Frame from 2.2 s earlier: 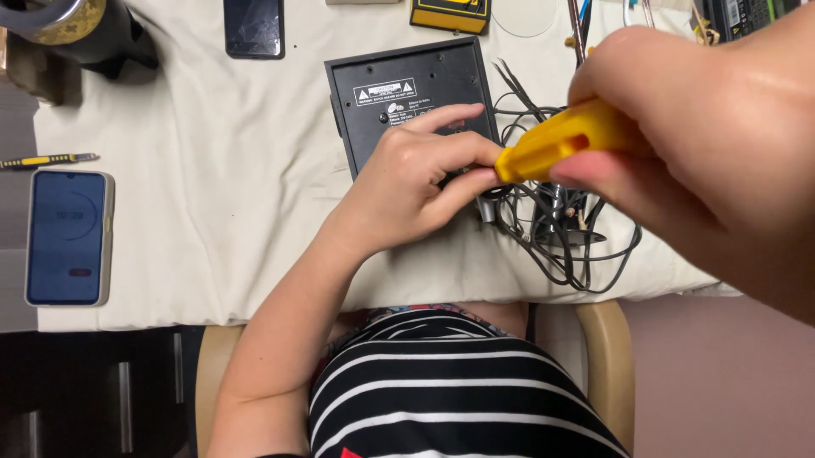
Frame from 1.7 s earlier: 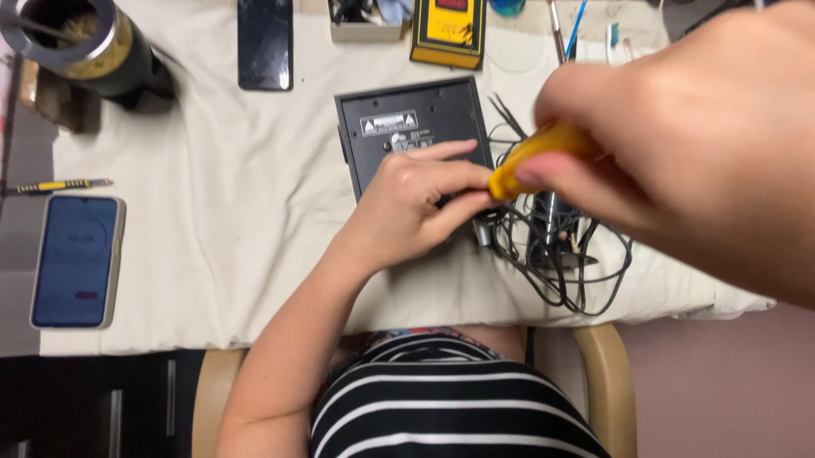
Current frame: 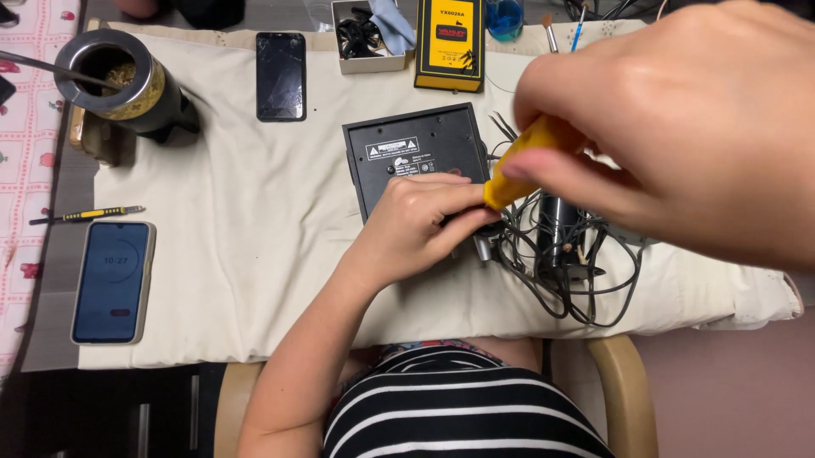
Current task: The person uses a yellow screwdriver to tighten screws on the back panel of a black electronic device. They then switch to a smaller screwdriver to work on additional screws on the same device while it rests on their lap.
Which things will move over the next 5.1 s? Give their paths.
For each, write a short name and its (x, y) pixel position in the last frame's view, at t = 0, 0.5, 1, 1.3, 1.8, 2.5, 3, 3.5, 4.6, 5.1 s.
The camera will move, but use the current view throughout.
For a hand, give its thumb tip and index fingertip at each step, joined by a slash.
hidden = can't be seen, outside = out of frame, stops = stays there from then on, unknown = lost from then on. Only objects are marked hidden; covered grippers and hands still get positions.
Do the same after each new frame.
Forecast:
black subwoofer speaker box: (418, 181) (417, 177) (420, 178) (420, 178) (422, 176) (418, 175) (421, 167) stops
yellow-handled screwdriver: (525, 165) (526, 167) (528, 170) (529, 172) (571, 118) (608, 85) (616, 80) (582, 219) (544, 220) (533, 48)
small black screw: hidden hidden hidden hidden hidden hidden hidden hidden (485, 209) (497, 48)
left hand: (494, 212)/(496, 204) (484, 207)/(479, 216) (493, 211)/(497, 205) (496, 209)/(503, 199) (465, 189)/(478, 177) (460, 207)/(454, 202) (482, 204)/(481, 189) (435, 204)/(442, 201) (479, 210)/(477, 205) (461, 170)/(416, 111)

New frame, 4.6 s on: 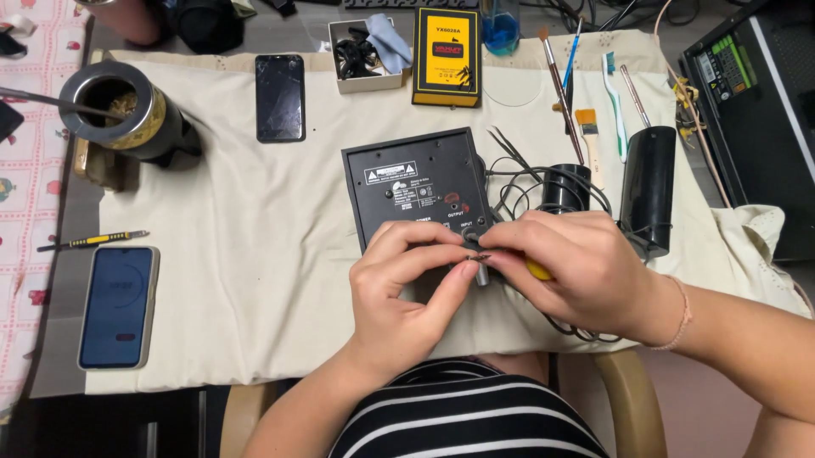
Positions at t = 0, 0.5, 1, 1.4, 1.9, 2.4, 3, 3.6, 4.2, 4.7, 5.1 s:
yellow-handled screwdriver: (537, 267) (526, 78) (548, 75) (569, 71) (564, 170) (561, 177) (558, 177) (553, 186) (548, 186) (553, 184) (562, 171)
small black screw: (478, 257) (490, 79) (463, 73) hidden hidden hidden hidden hidden hidden hidden hidden
left hand: (471, 259)/(469, 254) (455, 210)/(409, 152) (451, 206)/(411, 150) (468, 225)/(418, 153) (471, 229)/(424, 156) (470, 228)/(423, 156) (420, 196)/(423, 157) (413, 198)/(422, 157) (411, 199)/(422, 157) (413, 200)/(419, 154) (415, 202)/(414, 151)
right hand: (487, 259)/(489, 251) (498, 84)/(499, 84) (474, 80)/(473, 79) outside/(581, 16) (716, 90)/(679, 116) (717, 113)/(675, 138) (716, 113)/(672, 134) (720, 156)/(661, 179) (716, 151)/(652, 176) (620, 175)/(607, 155) (661, 114)/(596, 115)

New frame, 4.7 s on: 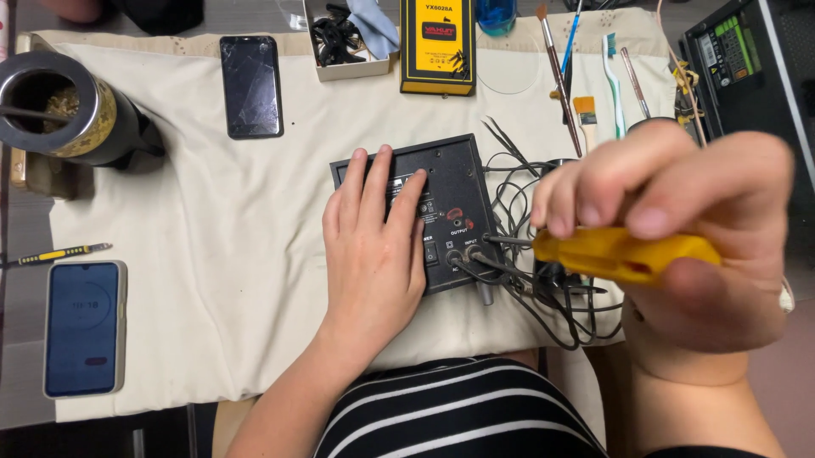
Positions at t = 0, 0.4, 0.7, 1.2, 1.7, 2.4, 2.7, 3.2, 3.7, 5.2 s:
yellow-handled screwdriver: (599, 252) (605, 251) (633, 329) (632, 318) (560, 272) (549, 251) (567, 295) (574, 269) (592, 241) (582, 239)
left hand: (412, 220)/(419, 171) (413, 222)/(412, 166) (412, 220)/(411, 162) (495, 259)/(518, 214) (507, 236)/(514, 239) (506, 235)/(513, 229) (502, 240)/(495, 245) (507, 239)/(512, 239) stops
right hand: (693, 258)/(669, 222) (743, 178)/(645, 159) (686, 238)/(619, 226) (706, 277)/(600, 205) (552, 183)/(600, 192) (541, 205)/(630, 205) (553, 263)/(515, 250) (593, 228)/(561, 208) (591, 213)/(617, 185) (522, 195)/(597, 138)

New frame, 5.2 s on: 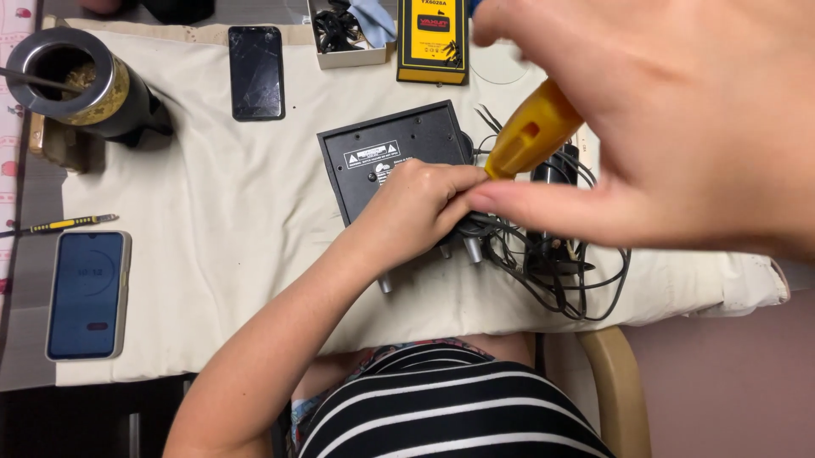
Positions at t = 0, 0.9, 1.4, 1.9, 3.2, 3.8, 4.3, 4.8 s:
black subwoofer speaker box: (399, 183) (405, 181) (400, 184) (399, 188) (385, 191) (386, 259) (361, 220) (359, 224)
yellow-handled screwdriver: (528, 134) (567, 115) (709, 144) (772, 157) (652, 220) stops
left hand: (488, 192)/(489, 194) (453, 189)/(479, 174) (470, 201)/(480, 187) (454, 43)/(457, 39) (337, 194)/(333, 172) (297, 204)/(320, 191) (279, 257)/(274, 219) (286, 247)/(279, 199)
right hand: (490, 127)/(559, 77) (561, 130)/(569, 88) unknown

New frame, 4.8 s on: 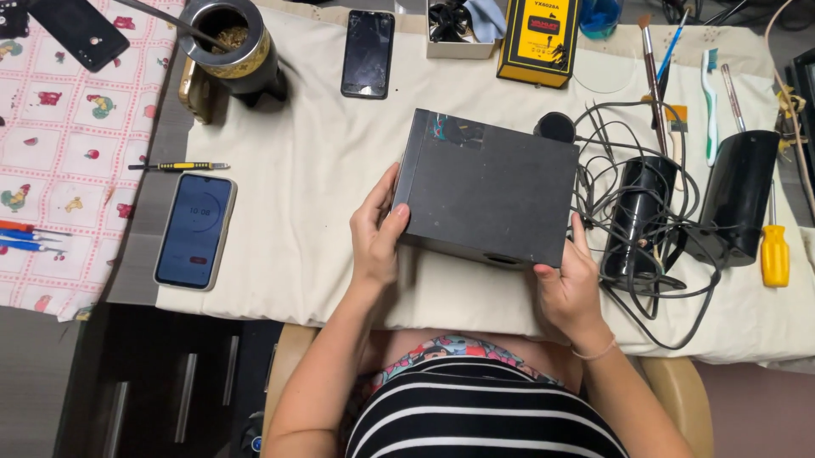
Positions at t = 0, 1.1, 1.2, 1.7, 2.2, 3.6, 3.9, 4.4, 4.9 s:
black subwoofer speaker box: (484, 191) (459, 166) (450, 161) (438, 157) (480, 169) (460, 175) (460, 175) (460, 175) (471, 176)
thin black and yellow pry tool: (180, 167) (180, 167) (180, 167) (180, 167) (180, 167) (170, 164) (213, 157) (322, 139) (526, 105)
left hand: (404, 206)/(396, 164) (340, 148)/(374, 183) (330, 131)/(362, 170) (324, 122)/(357, 160) (374, 170)/(412, 191) (213, 159)/(225, 164) (214, 137)/(230, 135) (460, 74)/(476, 83) (447, 143)/(418, 100)
right hand: (536, 268)/(533, 256) (499, 227)/(508, 220) (469, 242)/(479, 210) (427, 258)/(439, 205) (432, 247)/(440, 185) (551, 235)/(555, 204) (514, 228)/(508, 191) (468, 119)/(482, 131) (505, 110)/(506, 108)

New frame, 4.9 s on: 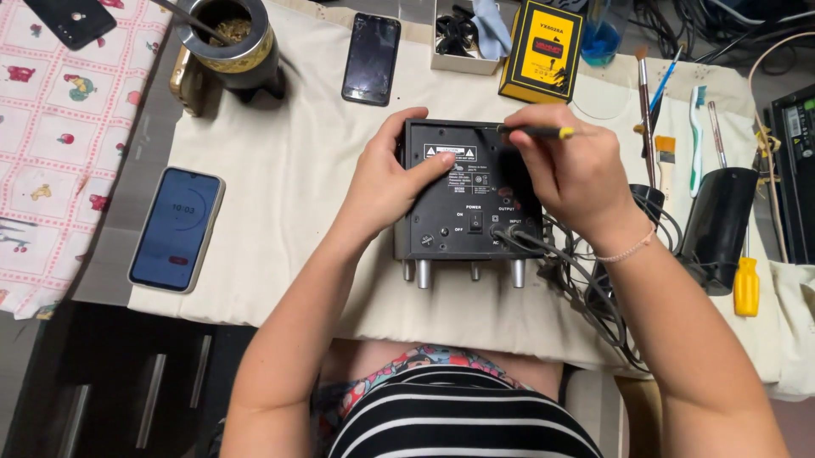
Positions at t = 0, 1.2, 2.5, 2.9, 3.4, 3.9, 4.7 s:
thin black and yellow pry tool: (541, 131) (613, 67) (518, 133) (518, 61) (523, 60) (450, 126) (426, 56)
left hand: (451, 158)/(423, 110) (408, 128)/(422, 109) (431, 163)/(419, 111) (428, 159)/(419, 113) (423, 152)/(412, 107) (425, 156)/(412, 109) (430, 163)/(416, 110)
right hand: (515, 131)/(516, 129) (662, 66)/(632, 25) (490, 146)/(489, 131) (507, 86)/(496, 110) (512, 75)/(498, 98) (441, 143)/(435, 134) (444, 66)/(446, 99)

